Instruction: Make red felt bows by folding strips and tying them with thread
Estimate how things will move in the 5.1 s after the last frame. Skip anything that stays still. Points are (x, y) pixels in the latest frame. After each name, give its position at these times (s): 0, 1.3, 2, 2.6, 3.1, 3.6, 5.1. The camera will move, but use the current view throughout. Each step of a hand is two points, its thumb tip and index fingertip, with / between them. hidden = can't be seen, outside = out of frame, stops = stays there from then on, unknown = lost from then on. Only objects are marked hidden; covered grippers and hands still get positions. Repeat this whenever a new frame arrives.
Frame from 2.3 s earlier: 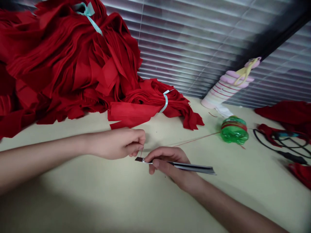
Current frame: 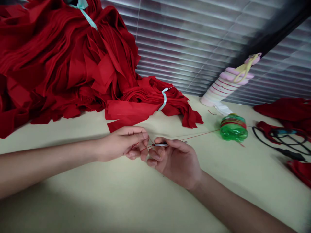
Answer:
metal utility knife: (165, 145) (163, 147) (162, 143) (164, 144) (162, 144) (162, 142) (170, 155)
long red spool thread: (194, 136) (190, 136) (190, 136) (186, 133) (192, 136) (192, 136) (183, 135)
left hand: (149, 135)/(145, 145) (140, 147)/(151, 136) (150, 143)/(150, 143) (146, 142)/(148, 145) (155, 153)/(157, 140) (150, 140)/(157, 142) (146, 152)/(128, 148)
right hand: (167, 140)/(159, 140) (165, 146)/(155, 143) (166, 141)/(157, 136) (167, 141)/(158, 137) (164, 142)/(156, 138) (164, 138)/(156, 134) (170, 163)/(171, 169)

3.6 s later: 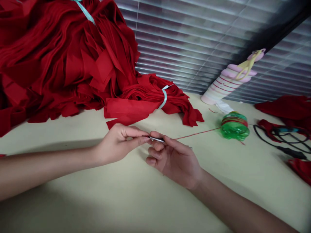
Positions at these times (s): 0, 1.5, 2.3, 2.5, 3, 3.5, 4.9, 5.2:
metal utility knife: (162, 141) (169, 157) (181, 161) (180, 165) (177, 150) (179, 137) stops
long red spool thread: (193, 134) (184, 137) (182, 136) (182, 136) (187, 135) (193, 135) stops
short red thread piece: hidden hidden hidden hidden hidden hidden (132, 157) (142, 145)
left hand: (150, 139)/(157, 140) (146, 151)/(127, 147) (143, 152)/(128, 146) (148, 146)/(127, 143) (145, 138)/(131, 146) (147, 131)/(155, 133) (151, 133)/(158, 133) (140, 152)/(141, 151)
right hand: (164, 137)/(156, 133) (170, 162)/(172, 168) (187, 174)/(195, 177) (187, 182)/(195, 185) (163, 141)/(156, 136) (172, 131)/(168, 129) (146, 155)/(148, 162) (152, 145)/(153, 152)

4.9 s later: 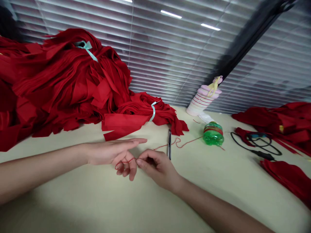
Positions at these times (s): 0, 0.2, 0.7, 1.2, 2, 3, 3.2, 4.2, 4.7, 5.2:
short red thread piece: (126, 162) (134, 151) (122, 150) (121, 150) stops
red felt strip: (126, 122) (126, 122) (126, 122) (126, 122) (126, 122) (127, 112) (121, 103) outside (119, 168) (129, 194)
left hand: (140, 141)/(148, 142) (133, 157)/(134, 158) unknown
right hand: (138, 161)/(140, 167) (143, 152)/(144, 159) (145, 157)/(141, 155) (142, 164)/(134, 157) (143, 163)/(140, 142) (144, 164)/(139, 144) (145, 164)/(140, 143) (144, 92)/(149, 92) (215, 189)/(222, 202) (169, 195)/(179, 210)

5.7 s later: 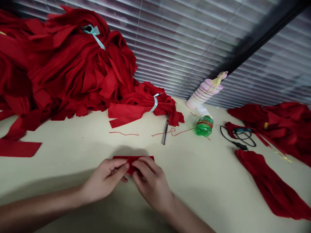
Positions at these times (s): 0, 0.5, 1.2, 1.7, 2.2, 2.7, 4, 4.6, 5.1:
red felt strip: (133, 162) (132, 162) (131, 167) (132, 167) (134, 167) (134, 167) (122, 154) (115, 157) (107, 157)
left hand: (131, 166)/(134, 173) (131, 168)/(131, 180) (128, 173)/(130, 176) (128, 172)/(128, 179) (128, 169)/(127, 174) (128, 170)/(131, 170) unknown
right hand: (137, 169)/(130, 168) (131, 178)/(127, 173) (137, 172)/(136, 171) (140, 171)/(139, 167) (141, 170)/(142, 171) (142, 170)/(143, 172) (152, 157)/(159, 166) (143, 163)/(148, 162) (140, 164)/(138, 166)

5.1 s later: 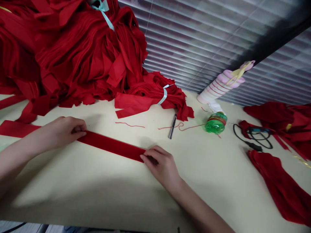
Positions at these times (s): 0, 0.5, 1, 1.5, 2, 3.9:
left hand: (85, 131)/(84, 136) (97, 134)/(100, 129) (139, 177)/(142, 161) (136, 176)/(142, 160) (137, 177)/(142, 160) (79, 129)/(88, 129)
right hand: (145, 155)/(143, 158) (144, 157)/(141, 160) (145, 156)/(142, 157) (146, 153)/(142, 157) (146, 150)/(145, 152) (151, 155)/(149, 159)

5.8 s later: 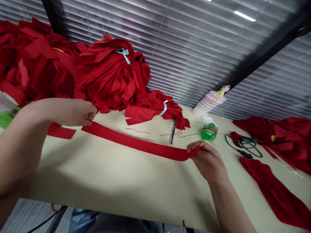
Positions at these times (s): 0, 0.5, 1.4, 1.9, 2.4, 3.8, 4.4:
red felt strip: (141, 146) (130, 144) (130, 144) (135, 146) (138, 145) stops
left hand: (87, 119)/(84, 122) (100, 127)/(104, 129) (122, 136)/(124, 136) (139, 141)/(138, 142) (139, 148)/(139, 148) (138, 152)/(139, 153) (139, 149)/(137, 150)
right hand: (193, 149)/(195, 152) (153, 144)/(149, 145) (144, 144)/(141, 144) (141, 148)/(139, 151) (142, 149)/(141, 149) (143, 147)/(141, 150) (141, 149)/(139, 149)

